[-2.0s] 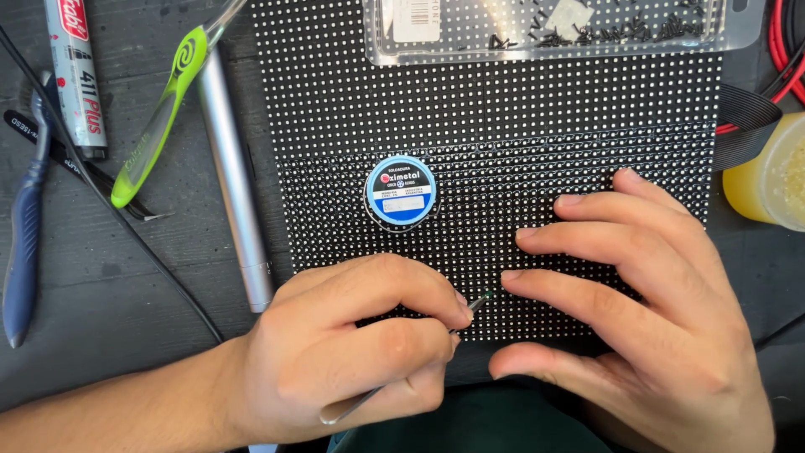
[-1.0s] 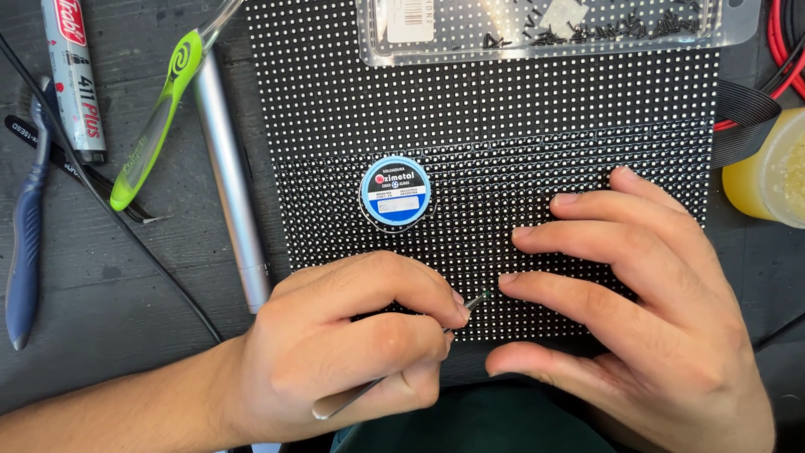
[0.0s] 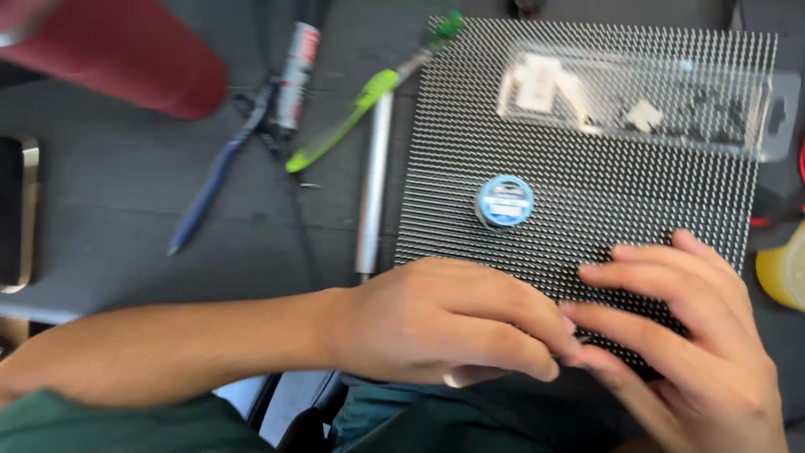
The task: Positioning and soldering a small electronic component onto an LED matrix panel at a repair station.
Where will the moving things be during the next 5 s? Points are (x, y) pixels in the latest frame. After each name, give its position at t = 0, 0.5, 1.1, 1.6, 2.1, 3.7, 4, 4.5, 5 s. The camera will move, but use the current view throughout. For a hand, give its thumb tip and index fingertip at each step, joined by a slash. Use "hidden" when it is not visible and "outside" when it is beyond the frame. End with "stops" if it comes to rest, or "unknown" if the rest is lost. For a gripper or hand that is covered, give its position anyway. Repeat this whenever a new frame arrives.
silver tweezers: (484, 367) (283, 127) hidden hidden (222, 224) stops
black curved tweezers: (274, 146) hidden hidden hidden hidden hidden (474, 216) (464, 237) (469, 274)
yellow and blue soldering iron: hidden hidden hidden hidden hidden hidden hidden outside (684, 420)
left hand: (527, 356)/(548, 370) (289, 234)/(281, 187) (251, 199)/(275, 185) (220, 208)/(259, 208) (210, 278)/(183, 267) unknown
right hand: (578, 350)/(575, 315) (692, 422)/(693, 416) outside outside outside outside unknown

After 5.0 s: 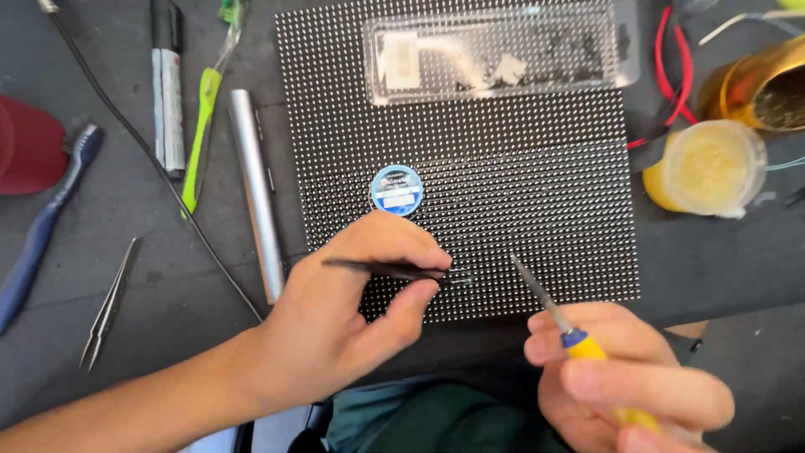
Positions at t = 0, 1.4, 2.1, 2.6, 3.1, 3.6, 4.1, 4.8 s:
black curved tweezers: (392, 269) (417, 315) stops
yellow and blue soldering iron: (594, 359) (535, 357) (524, 351) (522, 353) stops
left hand: (425, 283)/(438, 258) (448, 292)/(446, 278) (450, 292)/(452, 280) stops
right hand: (613, 438)/(617, 406) (521, 384)/(512, 384) (512, 373)/(501, 374) stops

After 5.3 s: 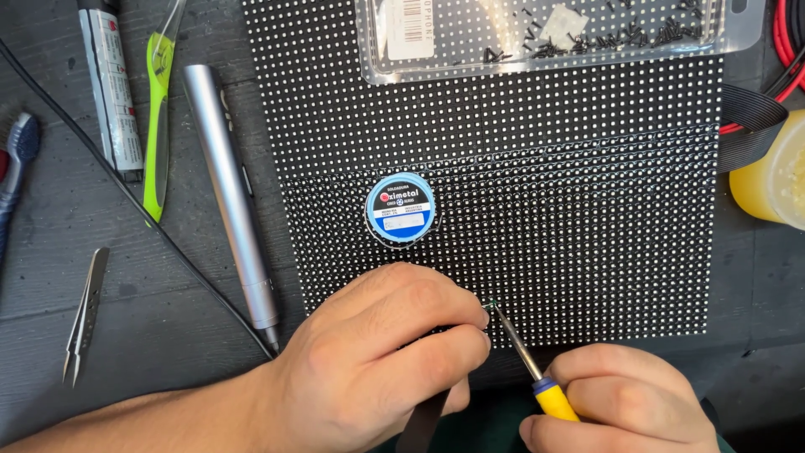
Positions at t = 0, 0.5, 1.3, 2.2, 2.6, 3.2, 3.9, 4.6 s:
black curved tweezers: (436, 395) (436, 395) (436, 397) (437, 396) (437, 397) (437, 398) (433, 394) (417, 382)
yellow and blue soldering iron: (553, 400) (553, 400) (553, 399) (554, 400) (554, 399) (575, 407) (580, 407) (597, 415)
left hand: (473, 359)/(479, 342) (474, 361)/(479, 343) (474, 365)/(478, 344) (478, 358)/(478, 348) (479, 362)/(478, 344) (479, 364)/(479, 346) (474, 356)/(475, 340) (453, 337)/(457, 345)
right hand: (540, 429)/(526, 428) (539, 431)/(525, 426) (541, 427)/(525, 423) (539, 428)/(526, 425) (541, 430)/(525, 426) (557, 435)/(539, 431) (569, 441)/(545, 432) (566, 440)/(563, 440)

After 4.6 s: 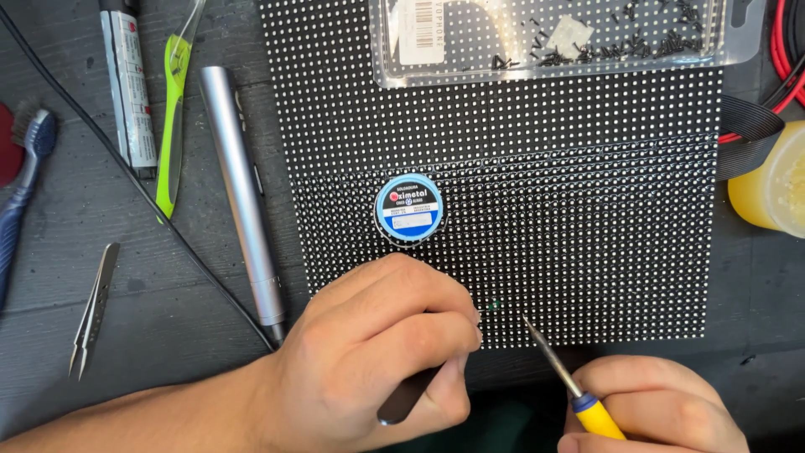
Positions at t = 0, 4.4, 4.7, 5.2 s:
black curved tweezers: (425, 375) hidden (699, 441) (660, 347)
yellow and blue soldering iron: (595, 416) (385, 264) outside (405, 433)
left hand: (460, 333)/(464, 340) (365, 278)/(400, 277) outside outside
right hand: (565, 440)/(562, 440) outside/(727, 441) (608, 420)/(548, 369) (581, 348)/(536, 309)

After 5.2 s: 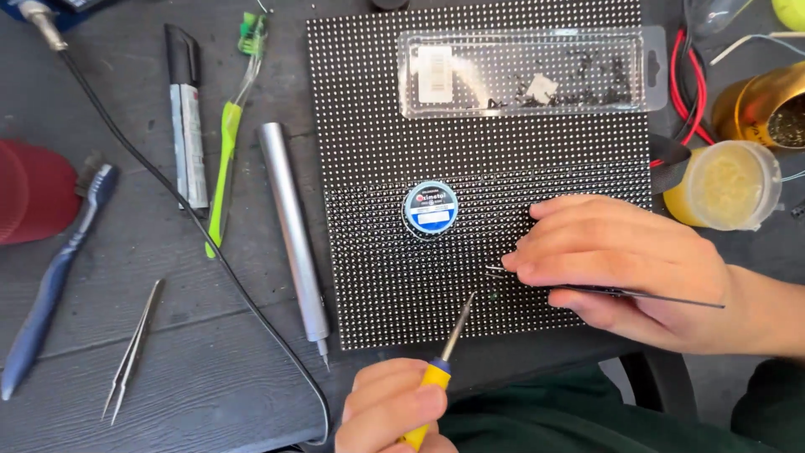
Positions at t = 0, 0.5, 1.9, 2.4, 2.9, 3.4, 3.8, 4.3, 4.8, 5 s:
black curved tweezers: (610, 291) (607, 307) hidden hidden hidden hidden hidden outside (642, 318) (625, 322)
yellow and blue soldering iron: (430, 385) (466, 384) outside outside (467, 443) hidden hidden hidden (452, 384) (457, 392)
left hand: (414, 432)/(418, 412) (451, 422)/(462, 392) outside outside (476, 451)/(485, 440) (660, 370)/(705, 338) (611, 63)/(632, 44) (684, 342)/(728, 283) (435, 431)/(465, 383) (439, 443)/(468, 394)
right hand: (559, 301)/(526, 275) (551, 309)/(520, 287) outside unknown

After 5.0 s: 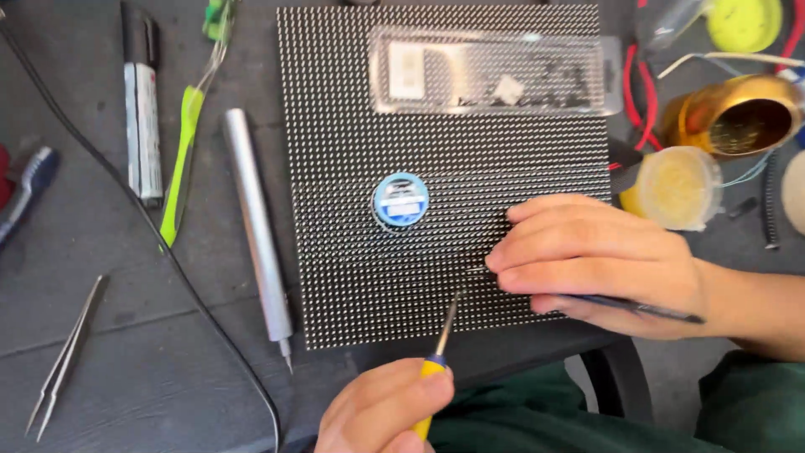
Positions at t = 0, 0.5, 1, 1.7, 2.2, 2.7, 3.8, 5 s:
black curved tweezers: (597, 299) (576, 297) (574, 300) (568, 298) stops
yellow and blue soldering iron: (429, 380) (451, 379) (456, 367) stops
left hand: (409, 433)/(440, 382) (447, 422)/(464, 387) (456, 410)/(467, 372) (450, 406)/(465, 368) (452, 403)/(465, 366) (453, 400)/(465, 365) (458, 403)/(470, 368) (460, 410)/(475, 370)
right hand: (543, 306)/(507, 281) (527, 304)/(496, 284) (521, 301)/(493, 281) (519, 302)/(491, 281) stops

